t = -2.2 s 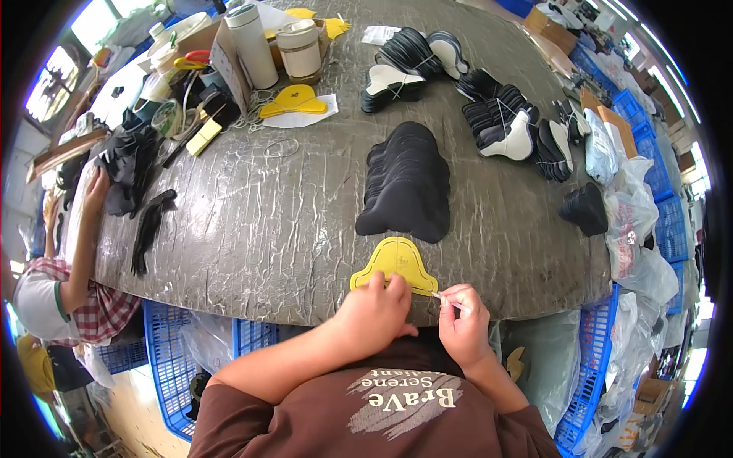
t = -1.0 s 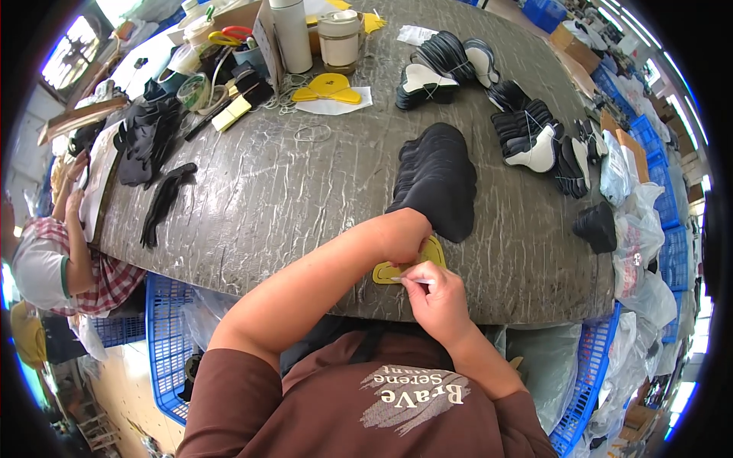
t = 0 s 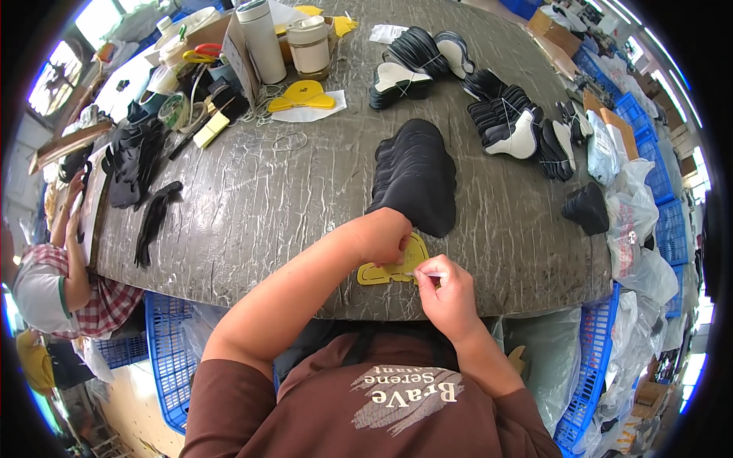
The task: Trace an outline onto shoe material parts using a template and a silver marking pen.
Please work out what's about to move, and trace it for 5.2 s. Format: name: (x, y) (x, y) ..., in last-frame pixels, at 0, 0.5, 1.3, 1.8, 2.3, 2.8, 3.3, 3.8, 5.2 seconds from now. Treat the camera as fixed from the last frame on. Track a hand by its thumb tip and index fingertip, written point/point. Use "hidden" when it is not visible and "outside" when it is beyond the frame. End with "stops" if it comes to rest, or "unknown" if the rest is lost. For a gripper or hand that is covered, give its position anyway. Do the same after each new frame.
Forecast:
yellow template: (399, 262) (405, 265) (411, 266) (409, 317) (399, 307) (390, 295) (382, 286) (358, 257) (391, 266)
silver marking pen: (427, 275) (451, 283) (428, 237) (403, 230) (532, 216) (420, 222) (421, 221) (424, 269) (421, 280)
black shoe material piece: hidden hidden hidden (394, 260) (505, 237) (535, 219) stops
black shoe material piece: hidden hidden hidden hidden hidden (405, 204) (402, 203) (399, 258) hidden
left hand: (395, 264)/(392, 254) (395, 263)/(391, 255) (389, 279)/(402, 238) (394, 322)/(399, 306) (385, 316)/(387, 301) (377, 299)/(376, 288) (366, 285)/(368, 277) (345, 251)/(336, 224) (363, 296)/(366, 280)
right hand: (417, 273)/(424, 274) (439, 280)/(444, 282) (449, 246)/(436, 235) (415, 252)/(412, 235) (522, 236)/(525, 217) (413, 242)/(429, 213) (420, 233)/(426, 215) (411, 289)/(421, 267) (410, 295)/(419, 277)

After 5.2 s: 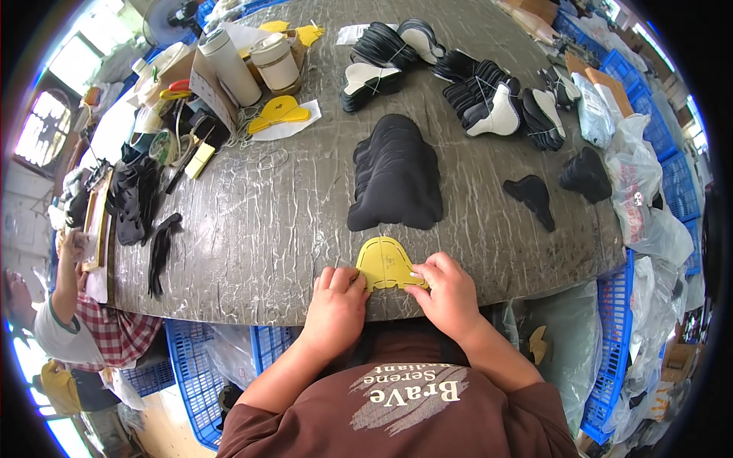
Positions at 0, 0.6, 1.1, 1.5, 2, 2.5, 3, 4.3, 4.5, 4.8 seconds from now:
yellow template: (386, 264) (386, 264) (372, 268) (371, 268) (381, 268) stops
silver marking pen: (418, 275) (422, 271) (378, 266) (377, 261) (384, 234) (393, 228) (403, 224) (437, 269) (449, 275) (458, 282)
left hand: (363, 298)/(364, 282) (405, 329)/(400, 286) (399, 317)/(400, 294) (400, 317)/(402, 293) (398, 313)/(401, 285) (397, 312)/(400, 285) (396, 311)/(400, 285) stops
right hand: (410, 291)/(416, 272) (416, 285)/(420, 271) (365, 269)/(371, 268) (368, 266)/(374, 261) (375, 238)/(381, 238) (381, 232)/(388, 231) (393, 225)/(400, 226) (426, 266)/(432, 267) (436, 274)/(443, 274) (443, 279)/(450, 280)

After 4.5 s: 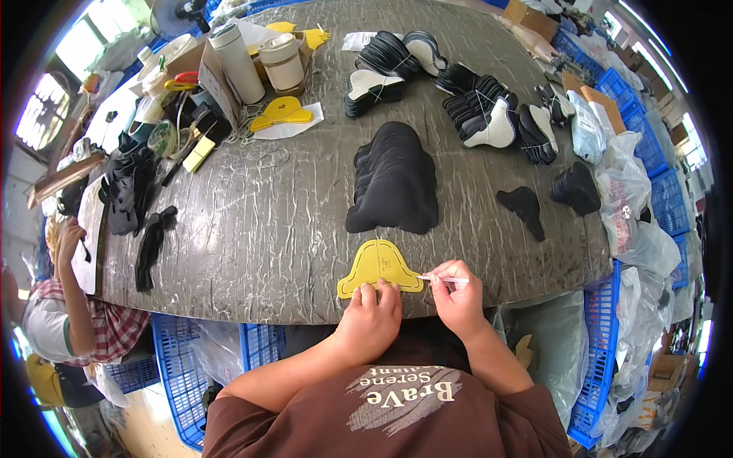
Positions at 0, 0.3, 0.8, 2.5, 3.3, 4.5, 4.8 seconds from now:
silver marking pen: (442, 279) (451, 287) (441, 299) (398, 277) (410, 277) (434, 283) (433, 288)
left hand: (384, 314)/(392, 287) (384, 314)/(392, 287) (386, 315)/(391, 288) (375, 274)/(377, 264) (374, 277)/(376, 265) (374, 276)/(375, 259) (374, 286)/(371, 238)
right hand: (430, 278)/(437, 279) (436, 284)/(443, 285) (429, 296)/(437, 296) (385, 283)/(391, 281) (393, 279)/(401, 279) (421, 284)/(430, 284) (421, 286)/(429, 286)

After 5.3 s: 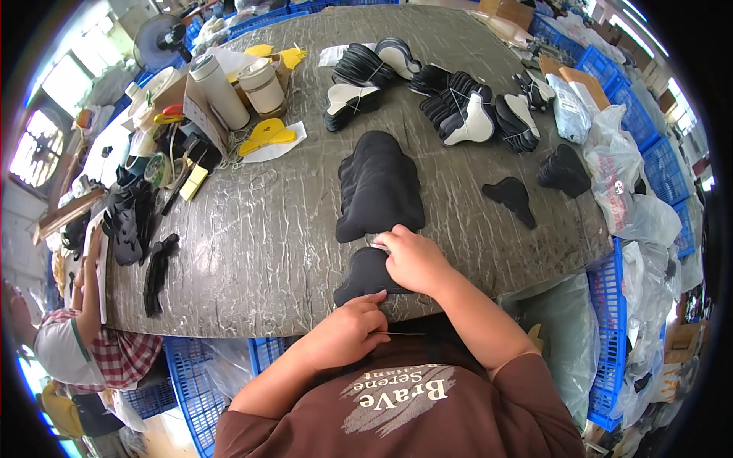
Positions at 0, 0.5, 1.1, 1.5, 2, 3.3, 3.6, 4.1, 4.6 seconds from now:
yellow template: (396, 333) (386, 334) (367, 320) (347, 308) (322, 280) (366, 277) stops
silver marking pen: (379, 246) (437, 219) (497, 167) (378, 252) (394, 269) (400, 274) (400, 275) (400, 275) (386, 265)
black shoe material piece: (371, 273) (415, 249) (482, 189) (507, 195) stops
black shoe material piece: hidden hidden (376, 207) (359, 247) (365, 266) hidden hidden hidden hidden
black shoe material piece: hidden hidden hidden (363, 221) (365, 232) (365, 238) stops
left hand: (386, 341)/(381, 331) (365, 336)/(361, 331) (345, 309)/(343, 308) (320, 292)/(324, 288) (295, 265)/(299, 258) (349, 309)/(346, 296) (350, 309)/(348, 296) (374, 321)/(370, 293) (385, 322)/(385, 295)
right hand: (392, 256)/(381, 245) (440, 239)/(438, 219) (485, 186)/(493, 169) (377, 261)/(375, 221) (387, 281)/(394, 259) (397, 302)/(398, 278) (397, 300)/(398, 278) (400, 298)/(399, 278) (375, 264)/(379, 261)

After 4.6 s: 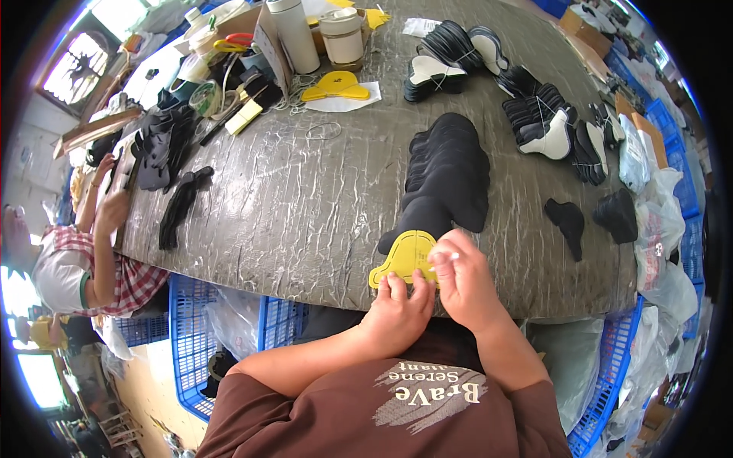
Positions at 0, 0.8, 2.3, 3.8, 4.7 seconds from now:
silver marking pen: (446, 256) (407, 257) (437, 230) (476, 290) (457, 293)
left hand: (416, 311)/(425, 284) (419, 312)/(428, 288) (415, 309)/(428, 282) (412, 309)/(425, 282) (408, 264)/(409, 251)
right hand: (435, 253)/(438, 250) (402, 254)/(409, 253) (432, 225)/(437, 227) (466, 287)/(472, 288) (444, 293)/(452, 292)

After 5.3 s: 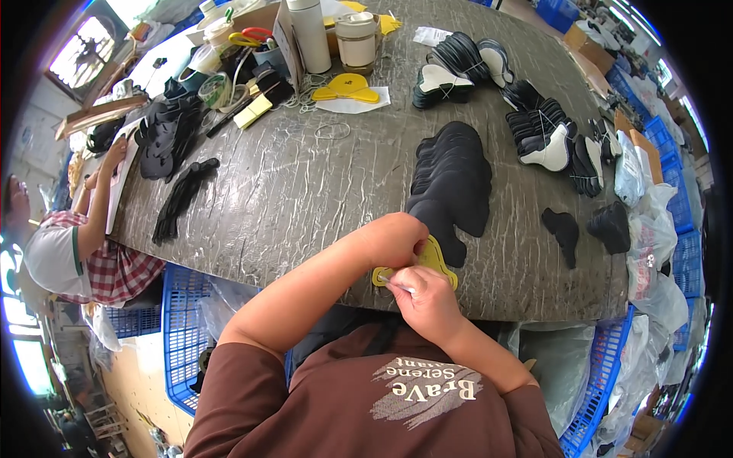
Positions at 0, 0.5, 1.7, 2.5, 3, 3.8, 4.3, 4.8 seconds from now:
yellow template: (424, 259) (412, 261) (412, 263) (418, 265) (419, 264) (403, 335) (397, 330) (389, 311)
silver marking pen: (399, 285) (430, 276) (444, 276) (468, 287) (464, 285) (437, 229) (443, 231) (590, 216)
black shoe material piece: hidden hidden hidden hidden hidden (412, 261) (422, 263) (558, 232)
left hand: (408, 264)/(411, 254) (409, 266)/(410, 252) (407, 267)/(407, 252) (407, 267)/(405, 253) (406, 266)/(407, 247) (389, 326)/(392, 317) (385, 322)/(383, 316) (374, 298)/(375, 292)
right hand: (391, 286)/(397, 283) (420, 276)/(427, 277) (432, 275)/(441, 276) (458, 285)/(465, 286) (453, 283)/(463, 284) (443, 243)/(433, 230) (449, 252)/(449, 239) (572, 226)/(579, 219)

